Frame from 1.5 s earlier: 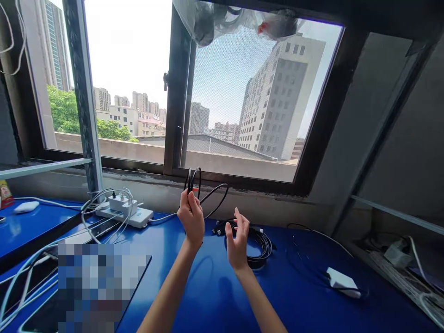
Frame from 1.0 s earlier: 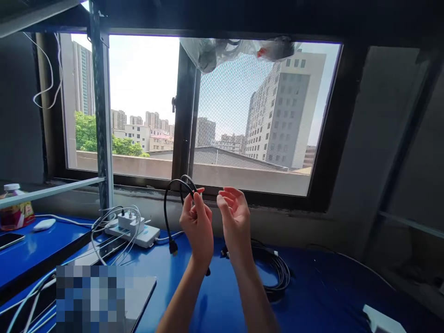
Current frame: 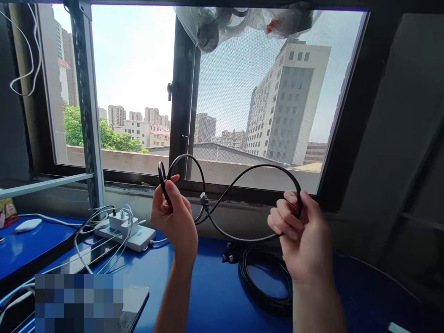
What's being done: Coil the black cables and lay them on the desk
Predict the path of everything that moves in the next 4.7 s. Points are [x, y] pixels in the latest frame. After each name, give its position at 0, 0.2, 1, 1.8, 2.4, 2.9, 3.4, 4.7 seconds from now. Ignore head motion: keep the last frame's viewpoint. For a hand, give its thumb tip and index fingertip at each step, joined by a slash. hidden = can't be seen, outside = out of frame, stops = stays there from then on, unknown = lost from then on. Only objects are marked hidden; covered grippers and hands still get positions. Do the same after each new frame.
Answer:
black cable: [219, 199] [231, 191] [239, 223] [224, 216] [235, 219] [244, 204] [225, 225] [247, 201]
left hand: [168, 181]/[181, 180] [145, 181]/[159, 185] [177, 179]/[189, 188] [196, 173]/[204, 169] [228, 190]/[220, 198] [232, 195]/[233, 194] [203, 189]/[204, 214] [243, 207]/[249, 229]
right hand: [294, 182]/[292, 206] [330, 195]/[318, 208] unknown

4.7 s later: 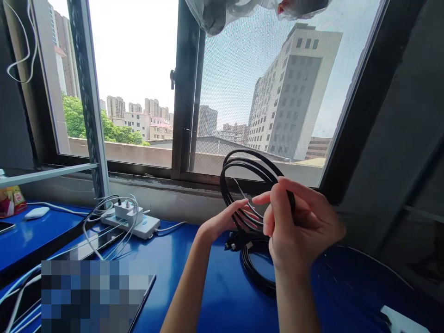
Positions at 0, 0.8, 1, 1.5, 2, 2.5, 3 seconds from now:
black cable: [253, 190] [246, 190] [246, 193] [243, 205] [238, 203] [229, 200] [234, 212]
left hand: [248, 197]/[254, 218] [225, 175]/[225, 178] [228, 178]/[227, 181] [240, 187]/[233, 192] [238, 185]/[233, 190] [213, 174]/[212, 180] [219, 171]/[218, 195]
right hand: [271, 185]/[272, 182] [264, 178]/[264, 166] [263, 178]/[259, 170] [261, 180]/[252, 178] [259, 182]/[260, 171] [248, 180]/[254, 190] [240, 191]/[235, 194]

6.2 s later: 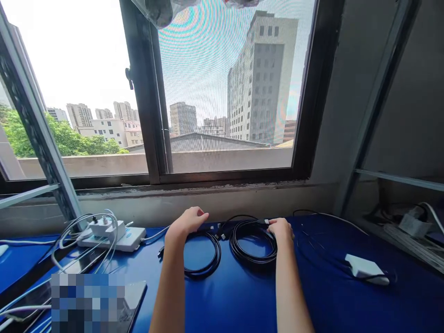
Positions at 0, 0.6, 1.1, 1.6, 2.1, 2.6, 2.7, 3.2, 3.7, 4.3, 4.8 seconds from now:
black cable: [250, 234] [246, 217] [236, 202] [215, 215] [190, 212] [230, 198] [233, 200] [222, 207] [209, 220] [209, 222] [211, 216]
left hand: [208, 215]/[205, 221] [219, 206]/[218, 217] [254, 222]/[249, 217] [232, 189]/[232, 204] [203, 168]/[221, 170] [159, 173]/[174, 182] [155, 176]/[169, 190] [183, 175]/[188, 210] [187, 178]/[190, 214] [179, 168]/[181, 210] [180, 172]/[183, 203]

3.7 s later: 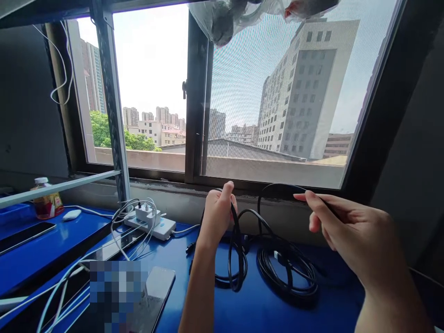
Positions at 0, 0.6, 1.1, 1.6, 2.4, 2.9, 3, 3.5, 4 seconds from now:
black cable: [255, 227] [256, 229] [257, 224] [247, 221] [261, 209] [272, 213] [269, 213] [257, 219] [254, 215]
left hand: [232, 181]/[236, 217] [230, 171]/[229, 211] [228, 175]/[229, 205] [225, 170]/[232, 207] [227, 173]/[233, 209] [259, 185]/[261, 224] [263, 181]/[264, 222] [231, 172]/[238, 209] [242, 176]/[245, 195]
right hand: [304, 191]/[291, 199] [287, 195]/[281, 211] [276, 195]/[276, 204] [252, 225]/[263, 201] [274, 197]/[281, 189] [275, 193]/[270, 184] [276, 189]/[269, 183] [272, 184]/[271, 168] [277, 181]/[267, 175]

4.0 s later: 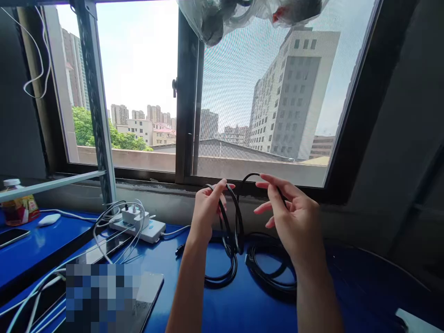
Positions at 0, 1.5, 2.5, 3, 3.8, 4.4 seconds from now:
black cable: [241, 215] [247, 212] [267, 220] [290, 202] [261, 196] [264, 207]
left hand: [230, 176]/[233, 195] [240, 191]/[223, 166] [240, 188]/[238, 211] [286, 220]/[293, 270] [237, 178]/[240, 187] [254, 184]/[242, 199]
right hand: [263, 181]/[254, 176] [260, 189]/[262, 175] [270, 195]/[267, 182] [296, 179]/[308, 168] [278, 179]/[282, 169] [275, 181]/[271, 178]

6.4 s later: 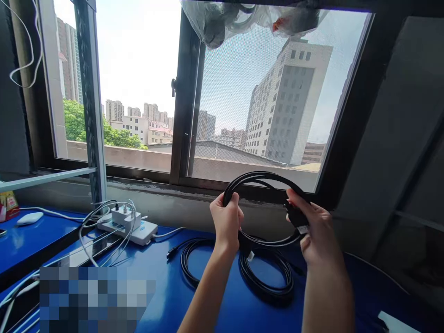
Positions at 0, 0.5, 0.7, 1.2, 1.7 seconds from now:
black cable: [264, 207] [276, 221] [252, 215] [215, 247] [207, 261]
left hand: [234, 194]/[233, 207] [242, 200]/[239, 213] [229, 198]/[226, 208] [209, 234]/[200, 234] [198, 240]/[191, 235]
right hand: [281, 190]/[287, 203] [321, 183]/[277, 196] [261, 204]/[265, 181] [230, 229]/[223, 221] [214, 242]/[216, 239]

